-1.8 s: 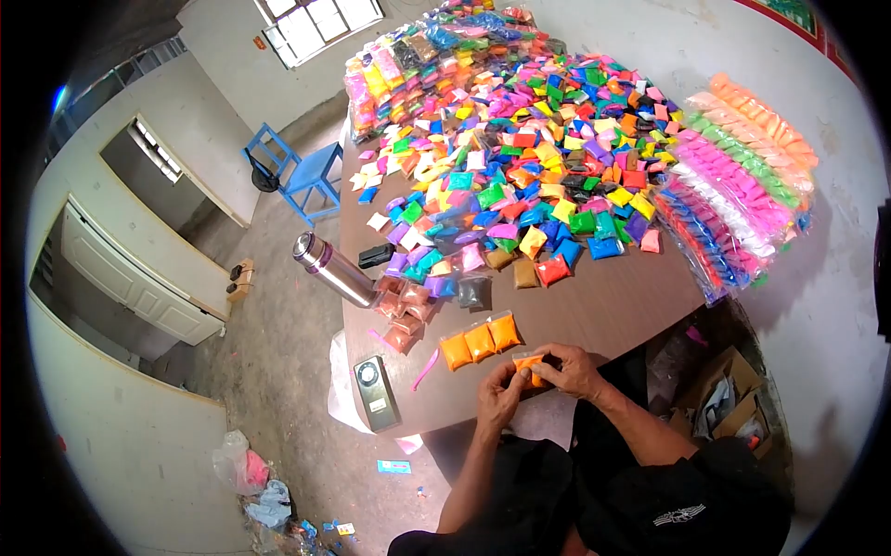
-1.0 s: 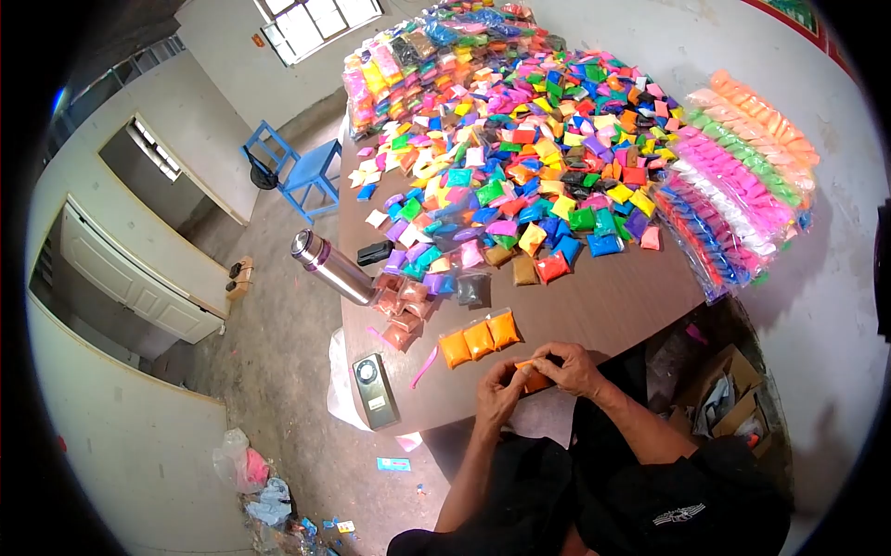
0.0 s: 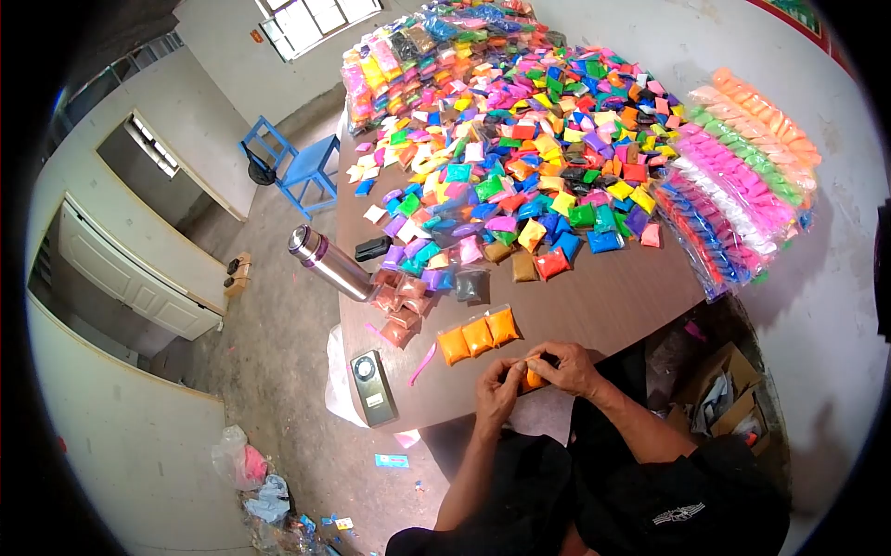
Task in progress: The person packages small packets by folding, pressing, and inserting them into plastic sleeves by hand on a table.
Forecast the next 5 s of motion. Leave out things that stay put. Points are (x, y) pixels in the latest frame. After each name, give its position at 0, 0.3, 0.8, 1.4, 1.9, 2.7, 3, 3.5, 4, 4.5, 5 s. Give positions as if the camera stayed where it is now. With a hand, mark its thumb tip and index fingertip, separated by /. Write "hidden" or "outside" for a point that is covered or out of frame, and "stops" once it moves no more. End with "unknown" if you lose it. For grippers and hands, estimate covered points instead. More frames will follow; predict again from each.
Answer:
orange clay packet: (533, 375) (531, 373) (531, 372) (530, 365) (529, 361) (531, 357) (531, 362) (531, 369) stops

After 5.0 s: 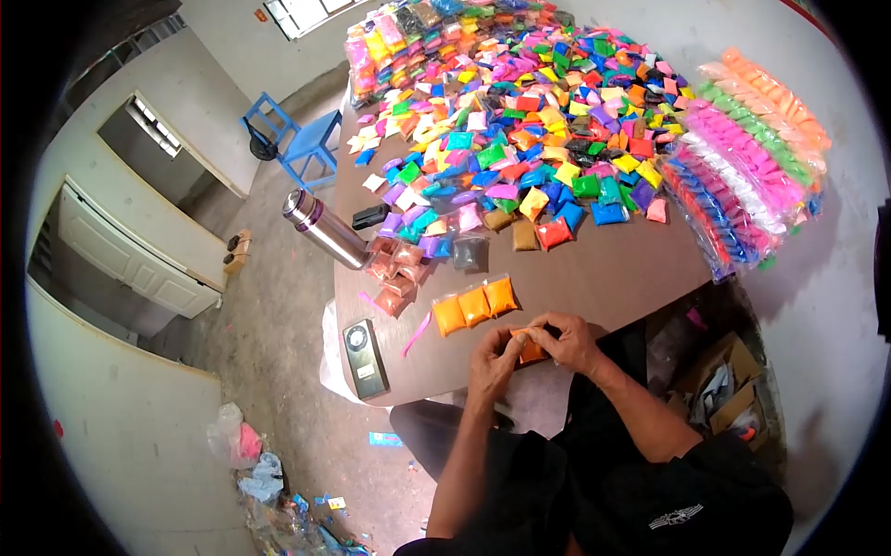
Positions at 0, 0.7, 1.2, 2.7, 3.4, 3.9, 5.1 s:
orange clay packet: (529, 346) (531, 344) (528, 338) (530, 331) (529, 327) (530, 333) (529, 344)
right hand: (531, 334)/(531, 330) (534, 329)/(532, 326) (532, 326)/(532, 323) (534, 331)/(536, 317) (535, 330)/(536, 313) (536, 335)/(533, 321) (534, 336)/(531, 330)

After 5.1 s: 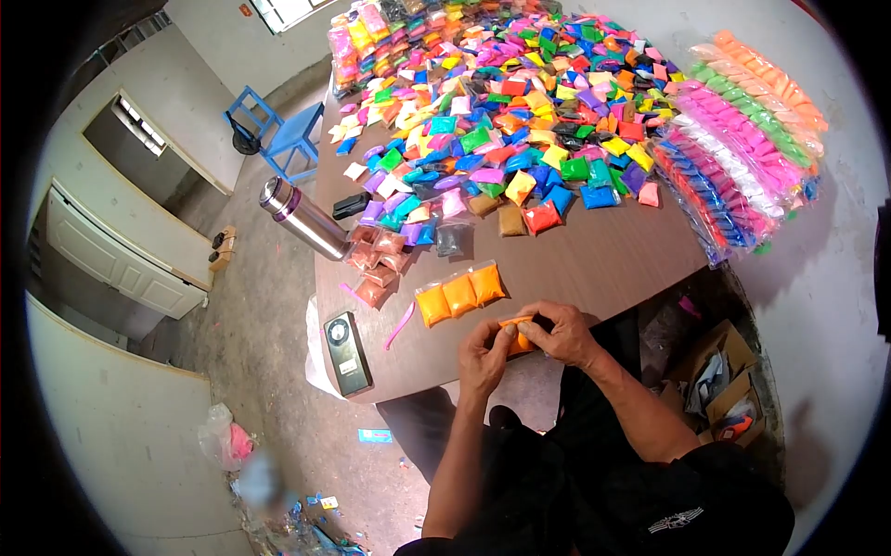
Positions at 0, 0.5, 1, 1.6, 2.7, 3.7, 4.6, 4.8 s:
orange clay packet: (518, 334) (519, 339) (519, 341) (516, 335) (513, 323) (519, 312) stops
right hand: (523, 325)/(520, 319) (522, 328)/(520, 319) (524, 324)/(522, 317) (521, 323)/(520, 315) (521, 323)/(517, 308) (527, 317)/(524, 296) (525, 319)/(525, 299) (523, 322)/(521, 305)

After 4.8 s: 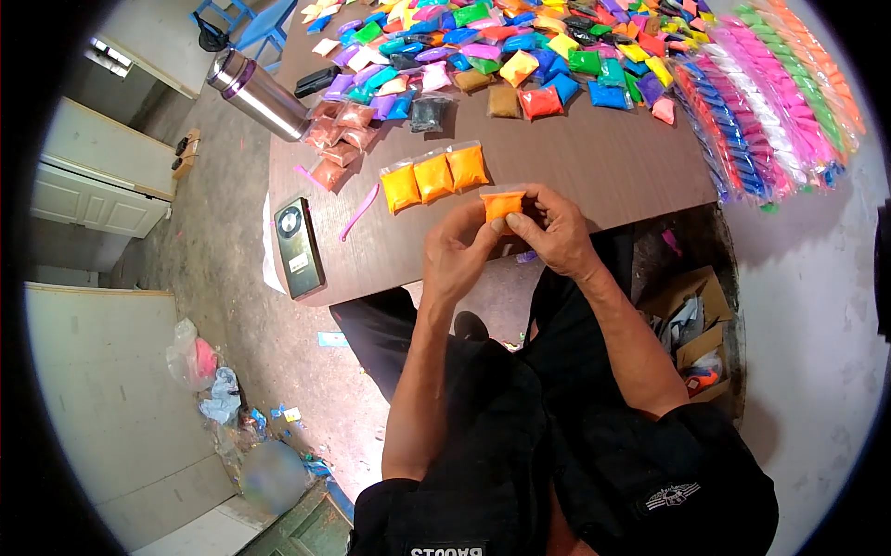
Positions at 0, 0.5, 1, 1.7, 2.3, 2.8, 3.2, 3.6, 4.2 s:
orange clay packet: (503, 207) (502, 217) (503, 227) (504, 233) (504, 231) (508, 231) (503, 228) stops
pink plastic modeling tool: (359, 211) (359, 211) (359, 211) (359, 211) (359, 211) (359, 211) (369, 201) (360, 215) (481, 214)
left hand: (497, 222)/(495, 208) (497, 219)/(495, 210) (493, 221)/(493, 213) (489, 219)/(491, 219) (484, 217)/(485, 215) (456, 218)/(441, 203) (360, 214)/(352, 218) (355, 228)/(349, 231) (468, 224)/(465, 218)
right hand: (511, 217)/(509, 196) (510, 220)/(508, 203) (508, 220)/(502, 206) (510, 215)/(509, 209) (578, 206)/(554, 213) (541, 260)/(544, 248) (521, 253)/(520, 240) (520, 251)/(513, 231) (519, 253)/(514, 240)

